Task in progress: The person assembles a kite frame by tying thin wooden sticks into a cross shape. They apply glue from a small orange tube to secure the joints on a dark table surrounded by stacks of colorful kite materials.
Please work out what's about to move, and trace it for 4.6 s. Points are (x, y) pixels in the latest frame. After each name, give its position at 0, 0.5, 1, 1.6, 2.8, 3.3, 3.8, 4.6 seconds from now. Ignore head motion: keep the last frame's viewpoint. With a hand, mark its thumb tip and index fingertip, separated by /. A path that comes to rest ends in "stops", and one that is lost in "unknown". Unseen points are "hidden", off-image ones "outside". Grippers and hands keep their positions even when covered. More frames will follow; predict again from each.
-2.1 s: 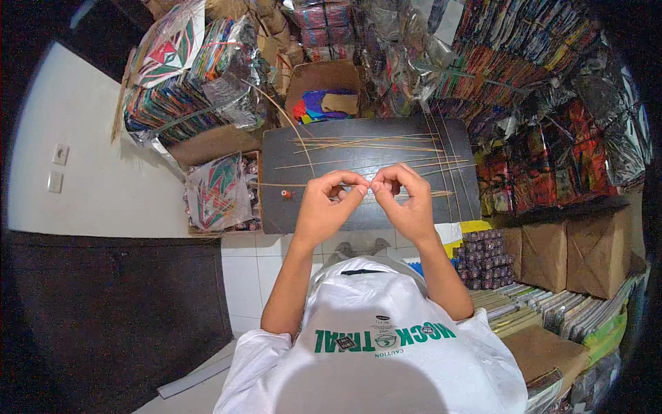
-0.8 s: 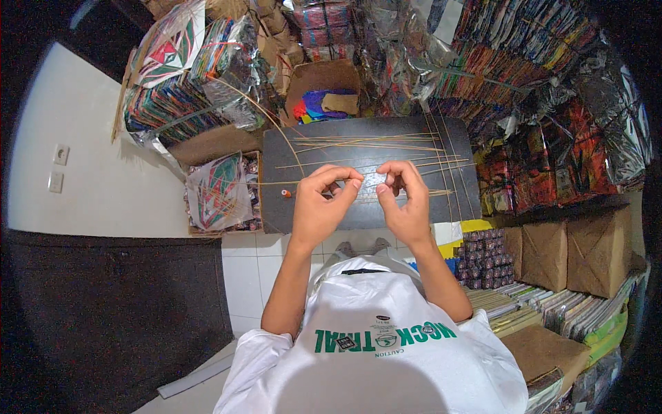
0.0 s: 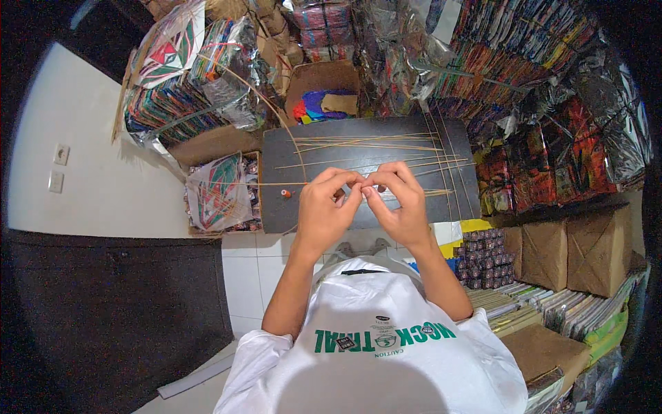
left hand: (360, 188)/(359, 179) (358, 185)/(360, 178) (357, 185)/(357, 179) (358, 185)/(359, 178) (363, 188)/(364, 181) (363, 191)/(365, 182) (362, 209)/(367, 194) (362, 206)/(365, 197)
right hand: (367, 192)/(369, 183) (378, 190)/(379, 182) (370, 191)/(372, 186) (369, 186)/(367, 187) (372, 187)/(371, 186) (372, 192)/(375, 187) (371, 206)/(369, 208) (372, 203)/(370, 209)

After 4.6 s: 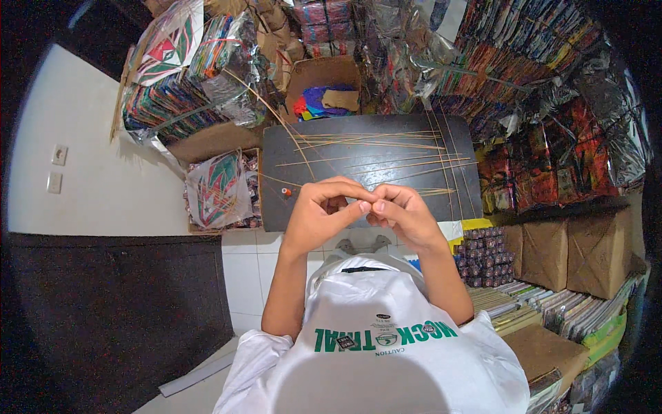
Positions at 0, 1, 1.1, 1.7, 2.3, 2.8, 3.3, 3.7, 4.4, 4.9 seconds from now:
left hand: (365, 207)/(368, 198) (364, 202)/(366, 178) (363, 202)/(365, 176) (361, 202)/(362, 191) (359, 209)/(360, 205) stops
right hand: (375, 204)/(373, 210) (378, 190)/(372, 185) (378, 192)/(373, 185) (377, 199)/(372, 200) (373, 210)/(373, 207) (379, 208)/(369, 209) (368, 217)/(367, 214) (370, 215)/(369, 215) (371, 214)/(370, 213) (374, 211)/(371, 209)

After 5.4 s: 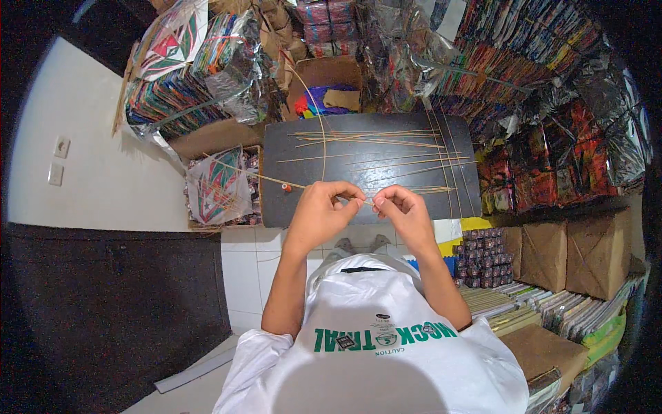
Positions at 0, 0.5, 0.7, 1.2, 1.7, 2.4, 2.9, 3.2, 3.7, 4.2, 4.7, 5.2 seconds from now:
cross-shaped wooden stick kite frame: (322, 189) (319, 189) (322, 188) (321, 187) (330, 190) (332, 191) (312, 133) (307, 110) (261, 89) (270, 113) (312, 157) (332, 177)
left hand: (359, 202)/(359, 200) (357, 200)/(359, 197) (359, 200)/(360, 198) (360, 202)/(359, 199) (363, 219)/(363, 214) (364, 222)/(367, 219) (354, 151)/(353, 151) (359, 119)/(359, 116) (295, 79)/(301, 76) (305, 111)/(309, 108) (353, 170)/(353, 164) (369, 190)/(370, 186)
right hand: (377, 199)/(374, 202) (383, 200)/(380, 181) (374, 204)/(370, 187) (373, 201)/(374, 188) (369, 201)/(368, 183) (381, 201)/(367, 187) (344, 208)/(335, 182) (310, 214)/(300, 180) (303, 212)/(299, 207) (329, 214)/(329, 211) (353, 202)/(353, 196) (381, 196)/(382, 190)

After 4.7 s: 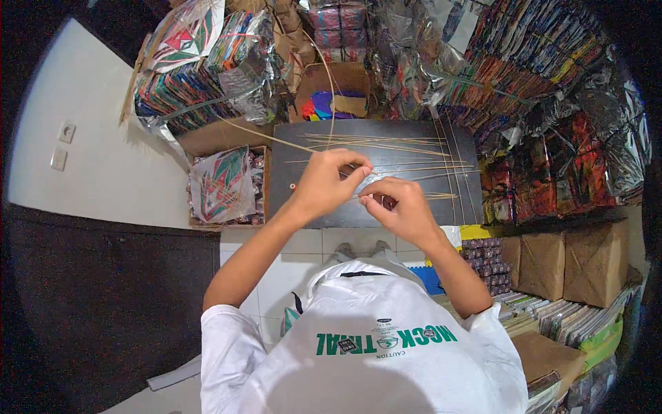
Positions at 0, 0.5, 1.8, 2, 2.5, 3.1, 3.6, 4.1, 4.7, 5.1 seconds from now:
cross-shaped wooden stick kite frame: (327, 155) (345, 176) (369, 187) (371, 187) (373, 188) (370, 199) (348, 195) (342, 196) (340, 196) (345, 193)
left hand: (367, 170)/(366, 165) (381, 191)/(381, 187) (395, 212)/(393, 212) (393, 211)/(393, 212) (394, 215)/(394, 216) (392, 223)/(393, 222) (382, 217)/(382, 217) (379, 213)/(379, 213) (380, 212)/(381, 212) (384, 213)/(385, 210)
right hand: (366, 201)/(365, 196) (391, 197)/(393, 192) (396, 193)/(393, 187) (406, 183)/(399, 176) (406, 199)/(402, 190) (401, 216)/(397, 211) (390, 213)/(387, 212) (393, 213)/(390, 213) stops

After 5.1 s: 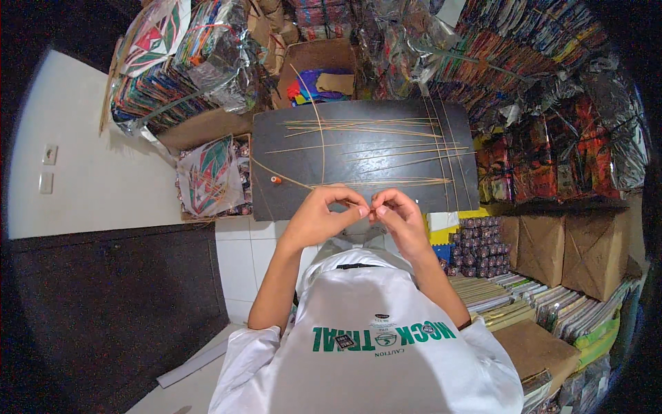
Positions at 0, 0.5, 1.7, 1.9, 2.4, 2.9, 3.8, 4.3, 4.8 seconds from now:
cross-shaped wooden stick kite frame: (322, 191) (322, 182) (321, 179) (316, 179) (320, 182) (314, 179) stops
left hand: (365, 212)/(366, 208) (367, 199)/(368, 195) (365, 199)/(366, 195) (363, 190)/(365, 188) (369, 191)/(371, 186) (362, 184)/(364, 180) (362, 183)/(364, 176) (364, 185)/(366, 177) (366, 187)/(369, 178)
right hand: (378, 209)/(375, 206) (380, 198)/(378, 183) (379, 194)/(382, 191) (374, 199)/(377, 195) (371, 202)/(373, 196) (384, 191)/(388, 175) (375, 189)/(373, 189) (372, 187)/(367, 187) (377, 185)/(372, 184)

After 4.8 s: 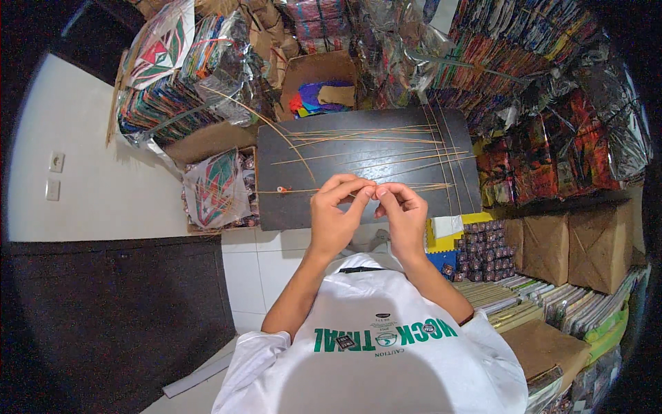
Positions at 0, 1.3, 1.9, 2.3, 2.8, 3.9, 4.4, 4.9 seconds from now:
left hand: (369, 191)/(372, 182) (369, 189)/(370, 182) (372, 194)/(373, 185) (374, 194)/(376, 186) (372, 199)/(375, 185) (370, 204)/(375, 198) (371, 206)/(374, 178) (370, 210)/(376, 180)
right hand: (380, 190)/(375, 189) (376, 191)/(375, 191) (380, 189)/(377, 191) (380, 193)/(383, 190) (376, 198)/(378, 194) (377, 202)/(377, 203) (381, 199)/(376, 195) (378, 204)/(378, 206)

